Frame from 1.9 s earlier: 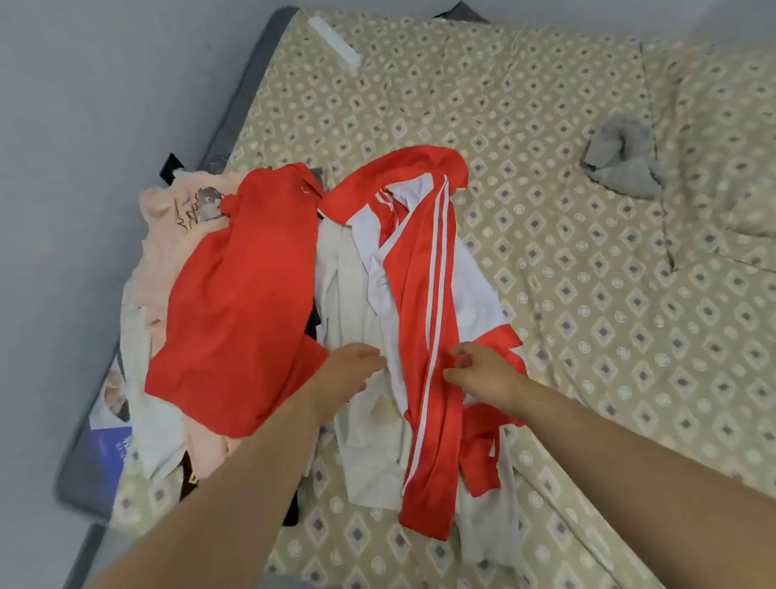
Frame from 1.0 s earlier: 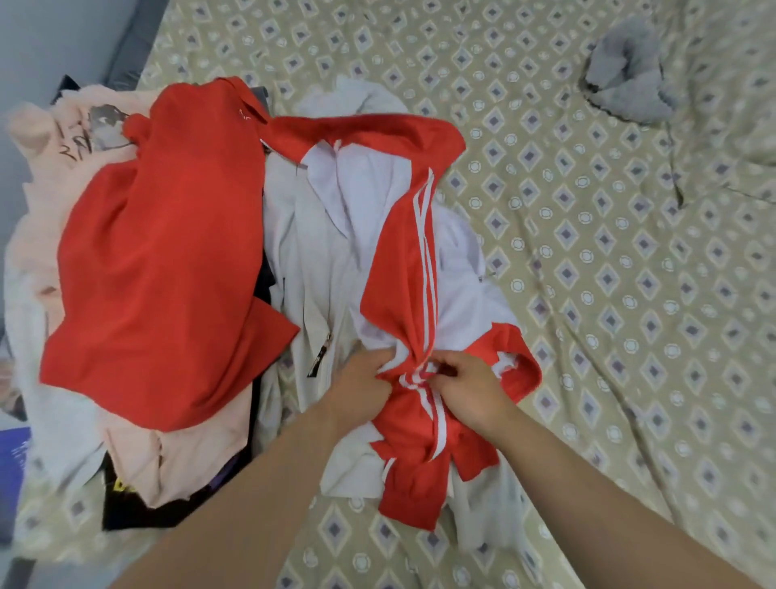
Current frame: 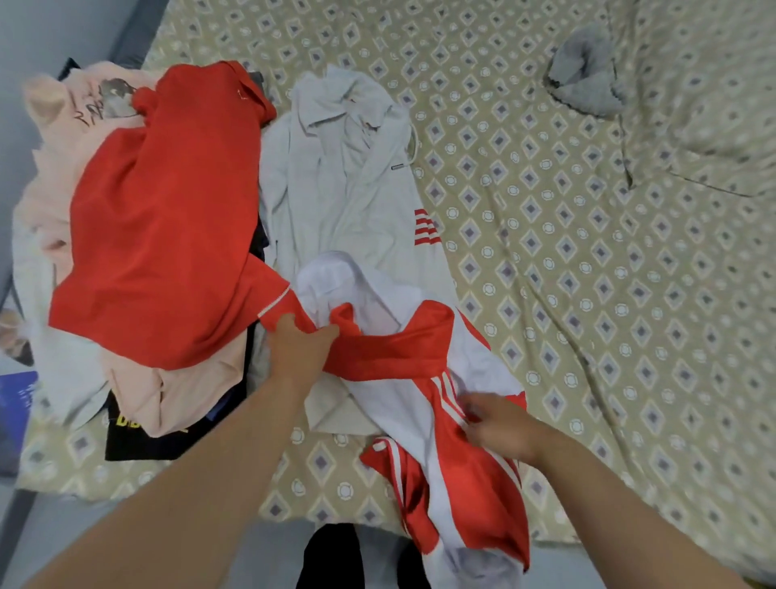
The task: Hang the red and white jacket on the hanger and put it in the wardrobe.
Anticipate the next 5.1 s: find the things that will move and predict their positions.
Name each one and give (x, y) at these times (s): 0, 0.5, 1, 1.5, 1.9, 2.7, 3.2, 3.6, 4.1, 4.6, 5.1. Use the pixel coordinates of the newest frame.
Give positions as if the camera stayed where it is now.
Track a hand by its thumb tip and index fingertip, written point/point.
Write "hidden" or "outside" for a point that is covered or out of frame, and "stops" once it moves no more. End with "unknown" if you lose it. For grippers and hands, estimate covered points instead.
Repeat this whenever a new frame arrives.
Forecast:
red and white jacket: (418, 407) (411, 410) (405, 407) (413, 400) (444, 356) hidden hidden hidden hidden hidden hidden
left hand: (338, 325)/(306, 319) (315, 379)/(320, 333) (315, 331)/(311, 333) (318, 310)/(309, 297) (392, 223)/(398, 169) unknown
right hand: (468, 431)/(455, 427) (407, 347)/(409, 349) (428, 369)/(414, 349) (446, 343)/(449, 315) (536, 229)/(530, 222) unknown

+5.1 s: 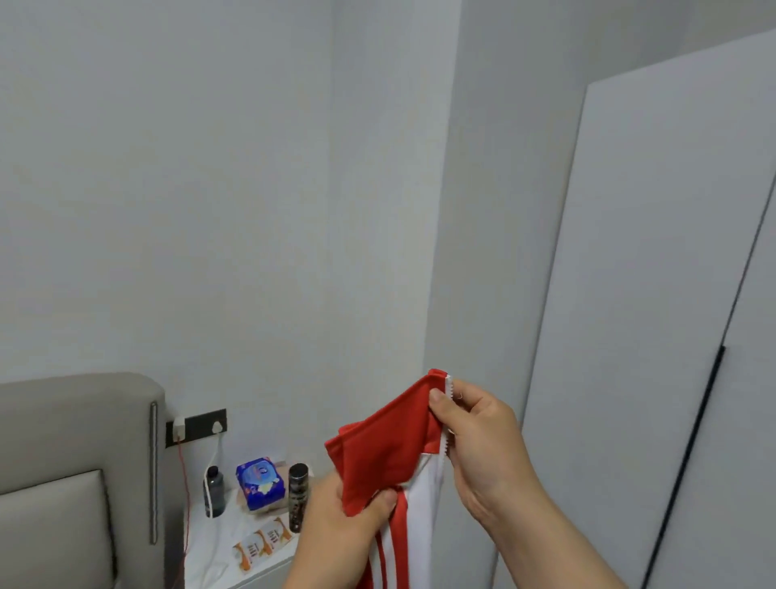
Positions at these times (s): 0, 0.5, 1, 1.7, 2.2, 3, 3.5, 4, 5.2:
red and white jacket: (398, 480) (542, 440) (652, 428) (619, 388) (615, 379) (642, 419) (665, 447) (700, 469) (690, 447)
white wardrobe door with black handle: (734, 449) (734, 449) (734, 449) (734, 449) (745, 304) (746, 334) outside outside outside
left hand: (400, 500)/(390, 469) (538, 423)/(535, 418) (645, 403)/(644, 399) (618, 375)/(614, 372) (616, 371)/(614, 367) (651, 383)/(651, 384) (681, 401)/(682, 402) (718, 421)/(719, 424) (696, 410)/(695, 413)
right hand: (428, 392)/(415, 399) (610, 398)/(605, 381) (748, 422)/(742, 399) (730, 394)/(728, 388) (715, 378)/(710, 380) (731, 417)/(718, 424) outside outside outside

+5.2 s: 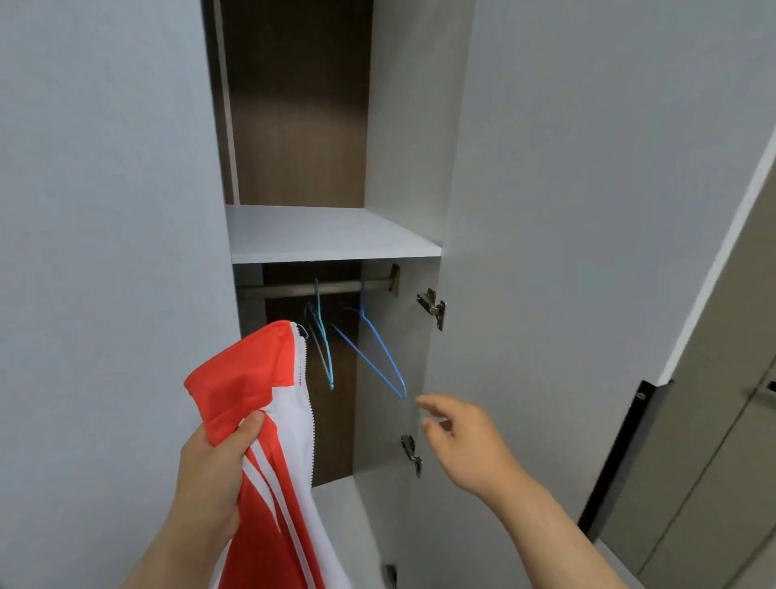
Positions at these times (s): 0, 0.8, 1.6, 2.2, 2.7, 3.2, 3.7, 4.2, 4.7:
red and white jacket: (273, 461) (89, 478) outside outside hidden hidden hidden outside (251, 498)
plain white wardrobe door: (109, 304) (77, 290) (85, 342) outside outside outside outside stops
left hand: (255, 403)/(251, 402) (98, 457)/(88, 456) outside outside unknown
right hand: (425, 419)/(412, 397) (218, 325)/(219, 307) (178, 361)/(197, 360) outside outside outside outside outside (237, 425)/(232, 425)

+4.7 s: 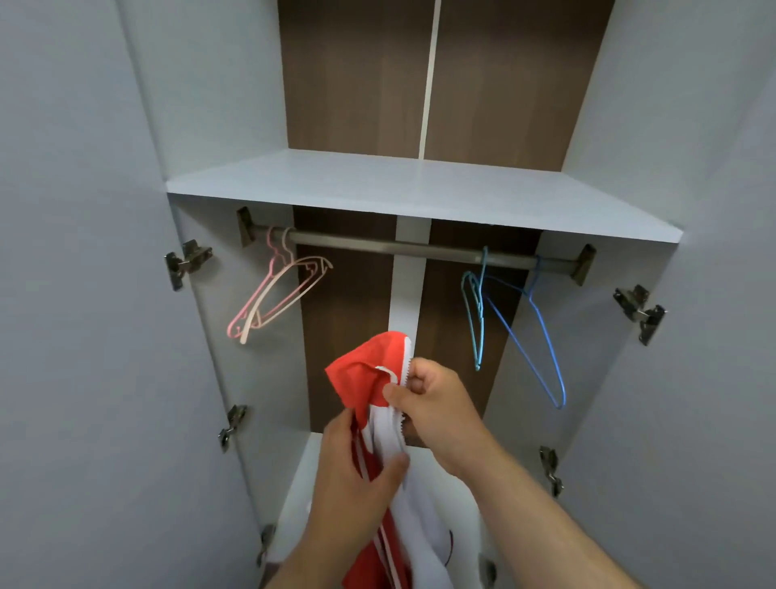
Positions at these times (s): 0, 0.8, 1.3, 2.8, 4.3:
red and white jacket: (382, 461) (408, 365) (397, 354) (484, 540) hidden
light blue plastic hanger: (475, 313) (477, 310) (473, 309) (568, 473) hidden
left hand: (405, 450)/(372, 400) (415, 343)/(413, 341) (406, 332)/(405, 331) (512, 464)/(512, 449) unknown
right hand: (383, 384)/(379, 382) (478, 308)/(489, 322) (486, 322)/(479, 328) (652, 578)/(628, 551) unknown

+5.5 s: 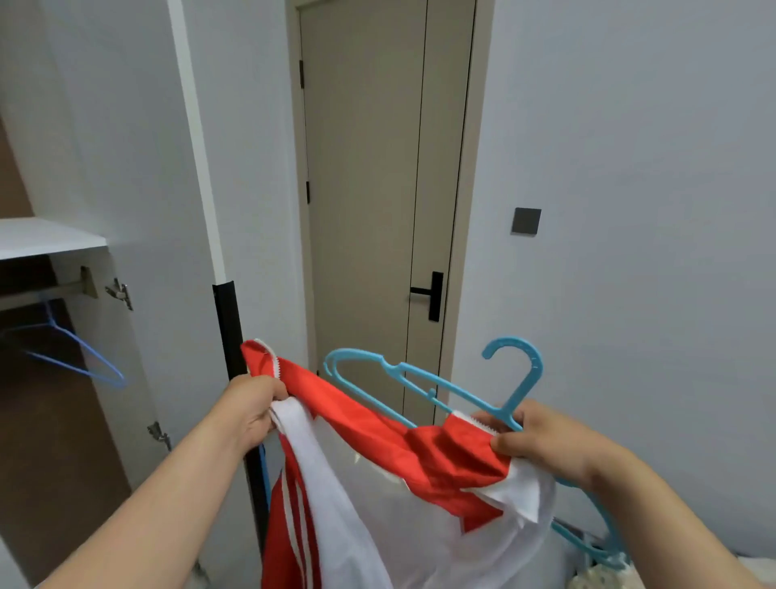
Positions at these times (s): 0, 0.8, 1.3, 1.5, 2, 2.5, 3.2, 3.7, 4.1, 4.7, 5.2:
red and white jacket: (394, 498) (402, 482) (411, 486) (403, 474) (400, 455) (424, 439) (410, 436) (406, 444) (418, 445) (423, 455) (434, 444)
light blue plastic hanger: (473, 410) (476, 420) (462, 414) (460, 401) (459, 375) (477, 337) (410, 319) (421, 374) (429, 364) (438, 374) (442, 388)
left hand: (279, 402)/(283, 388) (350, 372)/(378, 362) (362, 398)/(370, 394) (359, 394)/(368, 385) (358, 377)/(366, 368) (381, 368)/(382, 353) (343, 332)/(349, 350) (355, 349)/(334, 358) (384, 344)/(354, 359) (376, 341)/(349, 344) (322, 268)/(330, 287)
right hand: (495, 453)/(463, 441) (499, 445)/(473, 444) (479, 451)/(471, 438) (479, 422)/(480, 407) (481, 373)/(472, 358) (531, 334)/(511, 331) (566, 344)/(558, 345) (537, 311)/(532, 313) (459, 378)/(451, 365) (521, 371)/(528, 390) (535, 398)/(531, 404)

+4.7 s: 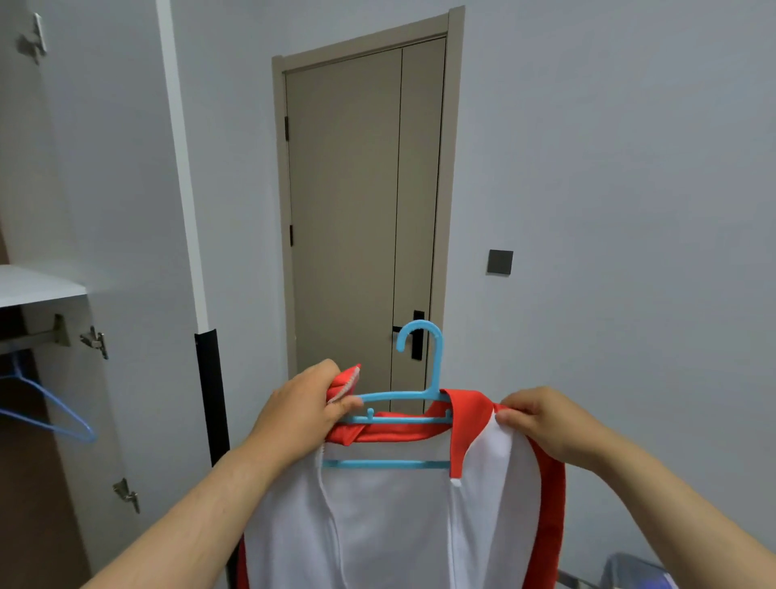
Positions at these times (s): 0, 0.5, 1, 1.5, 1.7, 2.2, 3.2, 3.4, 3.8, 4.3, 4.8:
red and white jacket: (406, 504) (416, 491) (430, 490) (421, 490) (415, 491) (402, 489) (411, 493) (404, 494) (409, 503) (408, 511) (403, 514)
light blue plastic hanger: (418, 419) (424, 432) (442, 415) (447, 417) (443, 416) (403, 421) (403, 414) (407, 424) (403, 432) (411, 443) (416, 446)
left hand: (358, 387)/(331, 392) (305, 319)/(313, 338) (332, 378)/(337, 371) (303, 432)/(296, 432) (295, 384)/(292, 397) (347, 402)/(340, 412) (352, 393)/(342, 402) (349, 377)/(330, 399) (368, 397)/(341, 406) (375, 428)/(349, 410) (355, 422)/(324, 426)
right hand: (498, 413)/(505, 431) (513, 439)/(509, 446) (524, 422)/(521, 421) (528, 418)/(528, 422) (523, 417)/(521, 419) (525, 378)/(514, 392) (480, 422)/(493, 436) (488, 406)/(501, 439) (463, 433)/(492, 444) (469, 436)/(496, 449) (489, 439)/(517, 463)

